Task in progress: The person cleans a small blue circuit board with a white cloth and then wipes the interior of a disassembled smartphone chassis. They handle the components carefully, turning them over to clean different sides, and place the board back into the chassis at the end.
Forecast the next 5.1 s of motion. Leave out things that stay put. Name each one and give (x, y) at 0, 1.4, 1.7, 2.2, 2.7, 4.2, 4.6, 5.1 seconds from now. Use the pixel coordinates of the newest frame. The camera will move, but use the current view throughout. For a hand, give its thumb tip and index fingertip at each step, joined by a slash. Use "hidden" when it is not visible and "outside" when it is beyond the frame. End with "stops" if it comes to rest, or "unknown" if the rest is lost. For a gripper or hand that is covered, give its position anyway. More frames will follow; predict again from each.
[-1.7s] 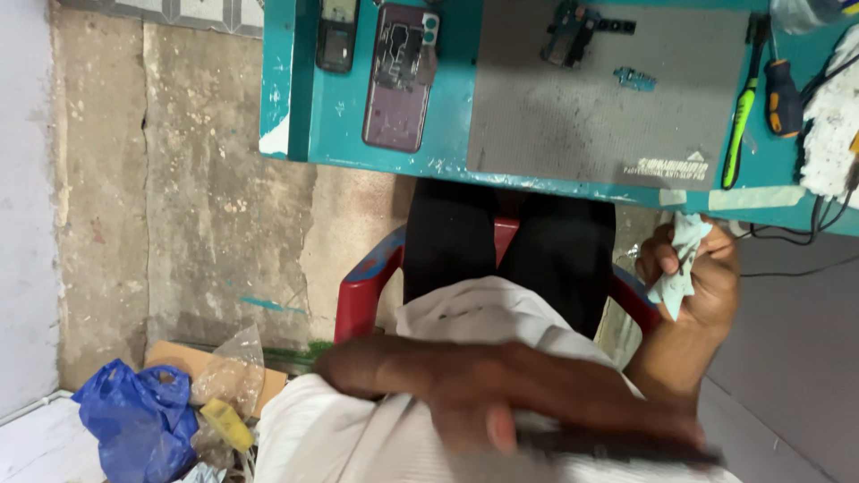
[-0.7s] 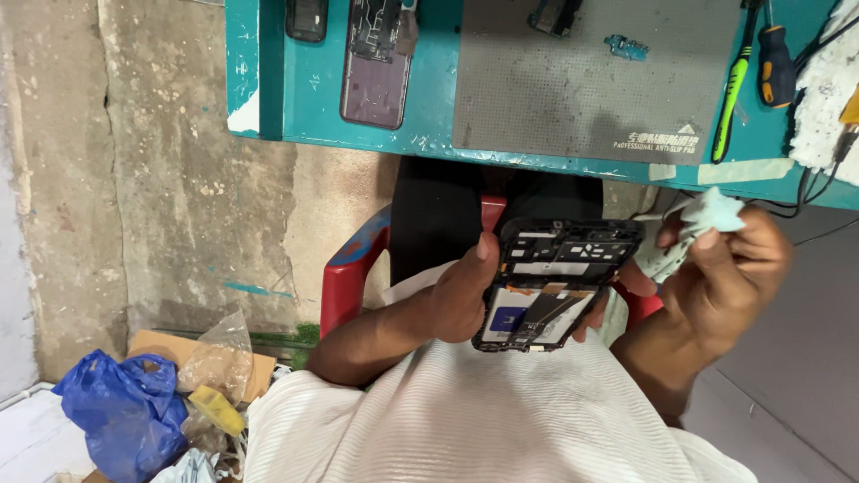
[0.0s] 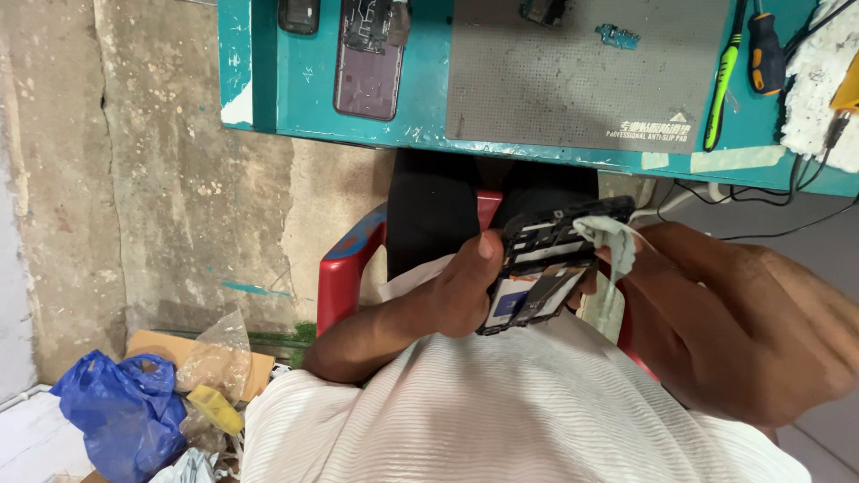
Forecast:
black smartphone chassis: (550, 266) (547, 226) (549, 236) (562, 214) (495, 200) (499, 146) (448, 135) (440, 127)
white cleaning cloth: (611, 248) (583, 210) (597, 261) (595, 199) (590, 235) hidden outside outside
blue motherboard with metal shields: (544, 9) (544, 9) (544, 9) (544, 9) (544, 9) (544, 9) (544, 9) outside
metal tweezers: hidden hidden hidden (781, 309) hidden hidden outside outside
left hand: (484, 237)/(584, 253) (548, 272)/(529, 187) (562, 290)/(526, 191) (566, 266)/(539, 178) (489, 249)/(483, 162) (438, 111)/(540, 122) (381, 104)/(462, 68) (374, 102)/(450, 68)
right hand: (629, 267)/(635, 248) (603, 228)/(603, 216) (591, 239)/(589, 237) (631, 217)/(611, 197) (597, 206)/(587, 213) outside (547, 20)/outside (543, 32)/outside

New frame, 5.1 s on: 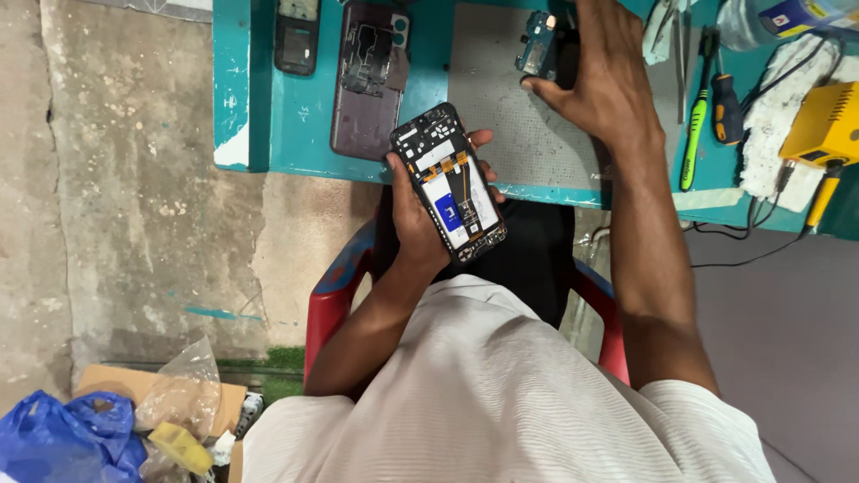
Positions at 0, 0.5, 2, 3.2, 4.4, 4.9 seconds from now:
black smartphone chassis: (448, 184) (447, 188) (519, 121) (521, 121) (531, 117) (531, 117)
blue motherboard with metal shields: (538, 46) (537, 44) (609, 106) (590, 72) (511, 183) (511, 187)
left hand: (383, 158)/(459, 129) (385, 160)/(457, 130) (463, 117)/(499, 85) (501, 142)/(504, 157) (487, 187)/(497, 180) (489, 192)/(497, 181)
right hand: (535, 90)/outside (535, 92)/(561, 18) (623, 122)/(640, 109) (591, 78)/(626, 63) (499, 230)/(582, 150) (501, 224)/(600, 152)

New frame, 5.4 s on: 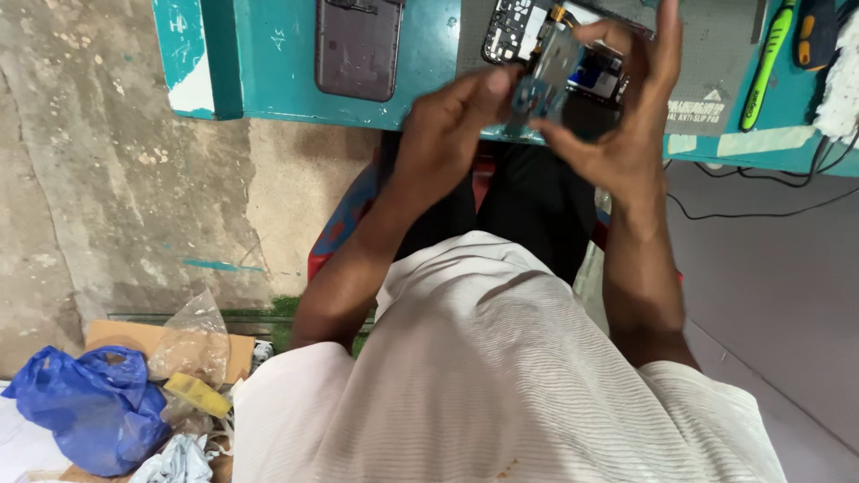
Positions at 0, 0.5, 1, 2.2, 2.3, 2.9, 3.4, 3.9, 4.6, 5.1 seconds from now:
black smartphone chassis: (577, 54) (577, 54) (560, 36) (556, 47) (549, 48) (544, 47) (542, 43) (539, 40) (532, 40) (528, 38)
blue motherboard with metal shields: (546, 74) (519, 19) (519, 17) (520, 21) (518, 21) (517, 23) (515, 21) (515, 18) (515, 20) (508, 18)
left hand: (494, 93)/(519, 84) (461, 45)/(470, 6) (504, 67)/(492, 9) (508, 72)/(500, 16) (509, 72)/(502, 16) (517, 82)/(506, 30) (509, 87)/(489, 9) (508, 78)/(489, 28) (510, 76)/(499, 36) (507, 76)/(498, 41)
right hand: (524, 119)/(661, 14) (512, 76)/outside (512, 85)/outside (567, 30)/(557, 0) (563, 37)/(549, 14) (544, 62)/(530, 41) (562, 45)/(533, 32) (542, 66)/(527, 39) (555, 56)/(526, 39) (528, 56)/(506, 29)

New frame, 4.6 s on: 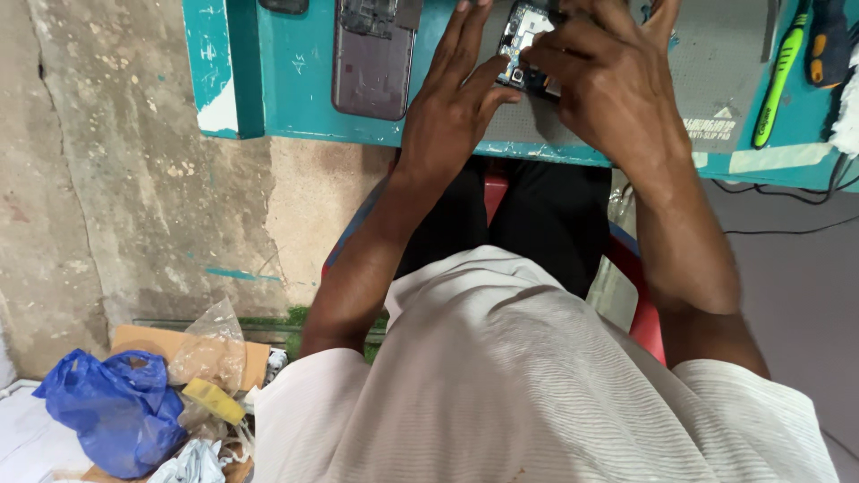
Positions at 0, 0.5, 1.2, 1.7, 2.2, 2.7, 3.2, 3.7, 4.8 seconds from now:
black smartphone chassis: (544, 60) (535, 60) (556, 58) (606, 77) (684, 187) (658, 196) (641, 214) (664, 166) (730, 185)
blue motherboard with metal shields: (526, 44) (519, 43) (533, 43) (567, 57) hidden hidden hidden hidden hidden
left hand: (520, 97)/(510, 59) (517, 97)/(509, 64) (516, 91)/(511, 55) (479, 91)/(467, 44) (590, 267)/(574, 195) (624, 268)/(606, 192) (666, 273)/(674, 200) (692, 336)/(731, 232) (588, 382)/(622, 331)
right hand: (565, 78)/(536, 62) (538, 79)/(516, 54) (522, 114)/(517, 41) (561, 109)/(576, 34) (788, 184)/(635, 142) (762, 193)/(642, 128) (736, 210)/(678, 136) (740, 166)/(603, 159) (849, 161)/(724, 126)

